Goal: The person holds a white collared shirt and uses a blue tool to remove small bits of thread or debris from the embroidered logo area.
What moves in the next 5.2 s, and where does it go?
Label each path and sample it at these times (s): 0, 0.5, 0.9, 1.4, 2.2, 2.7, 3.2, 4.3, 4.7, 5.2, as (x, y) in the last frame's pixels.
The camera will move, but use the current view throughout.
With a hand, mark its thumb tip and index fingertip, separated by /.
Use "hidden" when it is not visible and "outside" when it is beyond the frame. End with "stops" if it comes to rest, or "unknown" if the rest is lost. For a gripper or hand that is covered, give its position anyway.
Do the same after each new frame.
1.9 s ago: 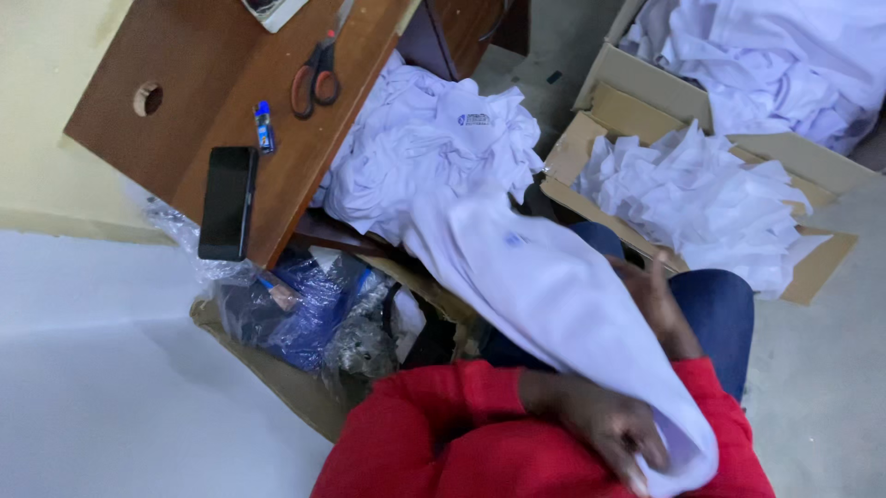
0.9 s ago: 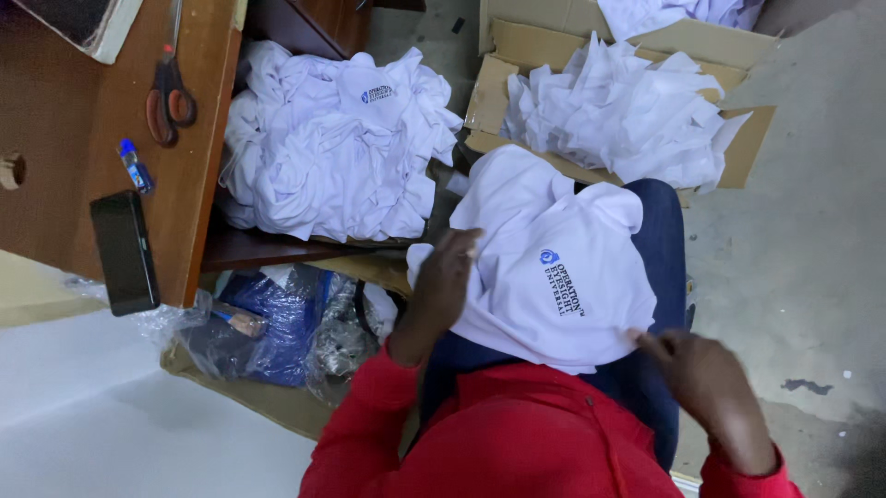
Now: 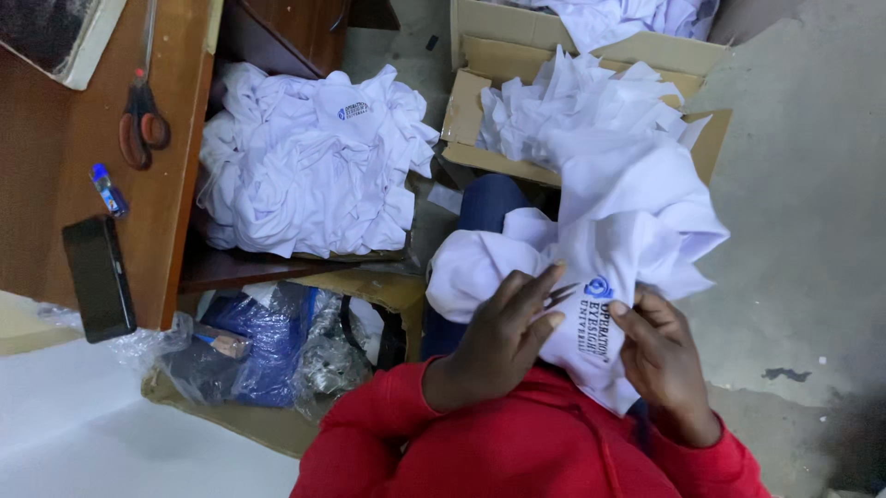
white shirt with embroidered logo: (602, 256) (587, 261) (589, 263) (584, 265) stops
small thread snips: (554, 297) (567, 314) (575, 316) (573, 315) (569, 316) (565, 315) (569, 322) (564, 318) (568, 326) (568, 329)
left hand: (556, 315)/(559, 263) (567, 333)/(571, 293) (569, 333)/(575, 292) (571, 330)/(577, 295) (566, 329)/(579, 292) (563, 327)/(573, 294) (562, 333)/(578, 301) (560, 328)/(579, 306) (562, 335)/(578, 305) (562, 340)/(581, 313)
right hand: (615, 306)/(606, 298) (623, 314)/(612, 308) (626, 312)/(615, 312) (622, 312)/(609, 314) (623, 321)/(616, 331) (617, 316)/(611, 328) (625, 313)/(617, 328) (619, 312)/(614, 330) (626, 306)/(617, 324) (627, 306)/(618, 323)

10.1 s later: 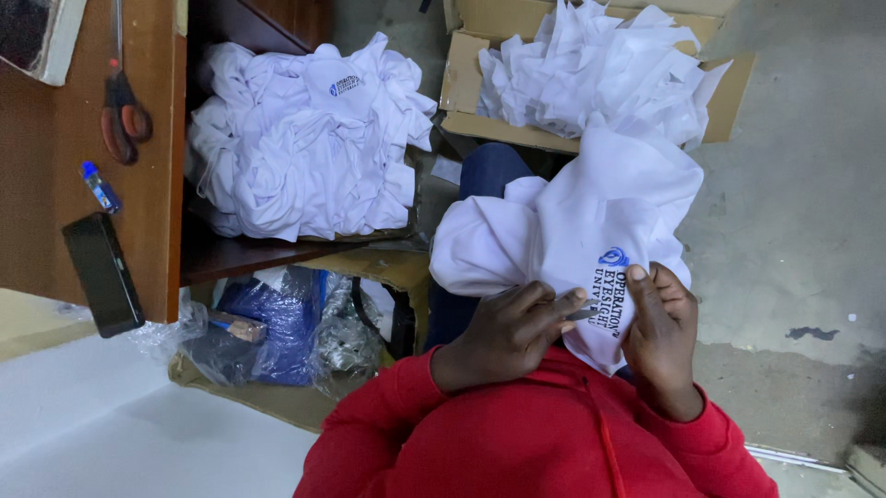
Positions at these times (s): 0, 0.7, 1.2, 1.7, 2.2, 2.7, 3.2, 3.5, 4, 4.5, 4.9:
right hand: (641, 273)/(632, 295) (635, 275)/(626, 299) (630, 273)/(625, 301) (632, 276)/(631, 306) (634, 279)/(633, 308) (630, 282)/(634, 313) (629, 289)/(629, 311) (636, 287)/(634, 309) (627, 289)/(628, 311) stops

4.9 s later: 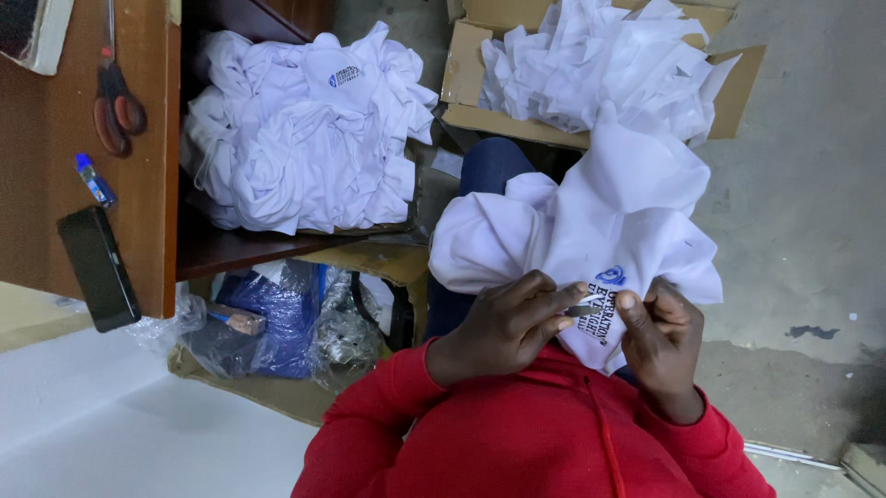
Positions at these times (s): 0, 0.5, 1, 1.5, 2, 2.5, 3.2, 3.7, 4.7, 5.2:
white shirt with embroidered logo: (591, 242) (591, 241) (593, 241) (593, 242) (591, 243) (591, 243) (570, 244) (556, 236) (606, 242) (625, 260)
small thread snips: (576, 310) (583, 303) (582, 302) (581, 310) (585, 306) (583, 305) (533, 259) (546, 275) (570, 305) (626, 278)
left hand: (567, 320)/(588, 291) (571, 317)/(588, 293) (569, 315)/(587, 292) (576, 320)/(594, 293) (575, 319)/(592, 299) (573, 317)/(588, 301) (566, 265)/(565, 284) (599, 326)/(609, 324) (577, 296)/(586, 267) (616, 237)/(625, 234)
right hand: (627, 294)/(630, 316) (625, 295)/(629, 322) (635, 296)/(627, 315) (623, 301)/(616, 316) (626, 304)/(619, 316) (627, 311)/(620, 319) (595, 340)/(631, 349) (568, 309)/(579, 306) (719, 302)/(639, 241) (736, 327)/(648, 239)

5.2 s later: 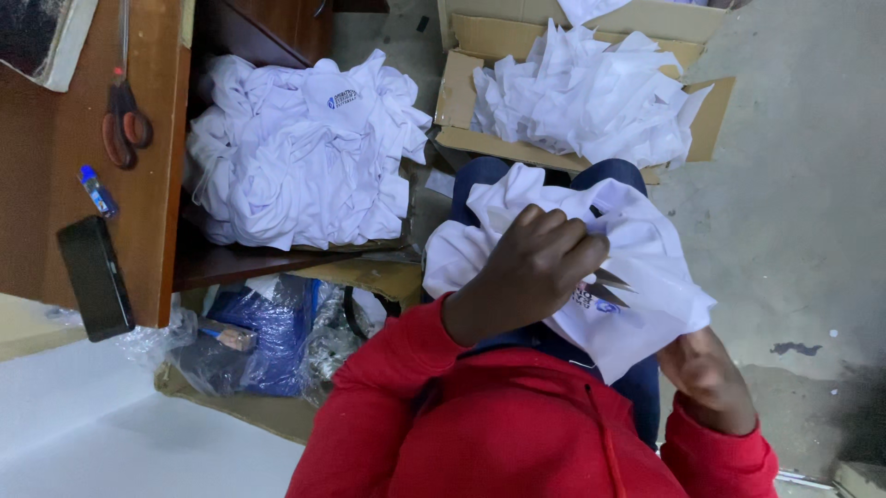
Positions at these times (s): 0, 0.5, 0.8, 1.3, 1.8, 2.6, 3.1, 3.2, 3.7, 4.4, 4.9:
white shirt with embroidered logo: (602, 270) (586, 263) (580, 261) (584, 260) (584, 258) (581, 257) stops
small thread snips: (604, 286) (592, 332) (585, 356) (599, 319) (600, 320) (604, 319) (605, 309) (601, 310) (599, 314) (595, 320) (593, 323)
left hand: (593, 249)/(601, 246) (551, 251)/(557, 213) (590, 363)/(622, 328) (600, 334)/(610, 292) (600, 332)/(615, 295) (601, 331)/(615, 297) (598, 323)/(615, 294) (593, 321)/(615, 294) (590, 326)/(602, 296) (588, 332)/(604, 299) (591, 335)/(606, 301)
right hand: (703, 330)/(624, 251) (625, 333)/(630, 294) (677, 285)/(644, 276) (623, 308)/(656, 277) (623, 300)/(656, 272) (644, 291)/(669, 268) (655, 288)/(667, 268) (657, 286)/(667, 268) (658, 283)/(668, 263) (655, 287)/(662, 266) (660, 289)/(660, 269)

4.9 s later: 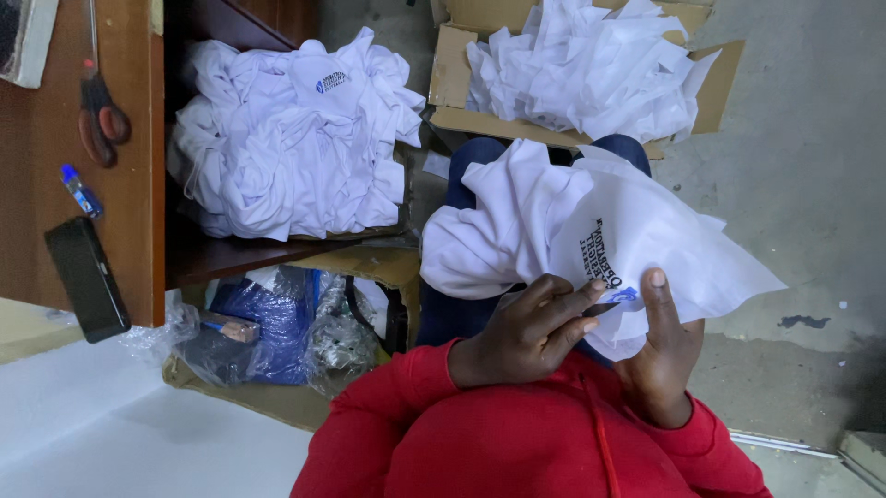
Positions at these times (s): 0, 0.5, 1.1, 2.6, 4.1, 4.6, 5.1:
white shirt with embroidered logo: (574, 239) (574, 239) (575, 239) (557, 235) (556, 242) stops
small thread snips: (594, 308) (596, 305) (596, 306) (520, 251) (590, 306) stops
left hand: (592, 321)/(607, 286) (589, 318)/(608, 282) (591, 320)/(607, 282) (557, 249)/(550, 242) (583, 316)/(595, 293) (584, 319)/(596, 292) (582, 317)/(600, 286)
right hand: (665, 271)/(665, 249) (665, 272)/(658, 249) (670, 273)/(656, 252) (606, 285)/(604, 297) (628, 276)/(636, 289) stops

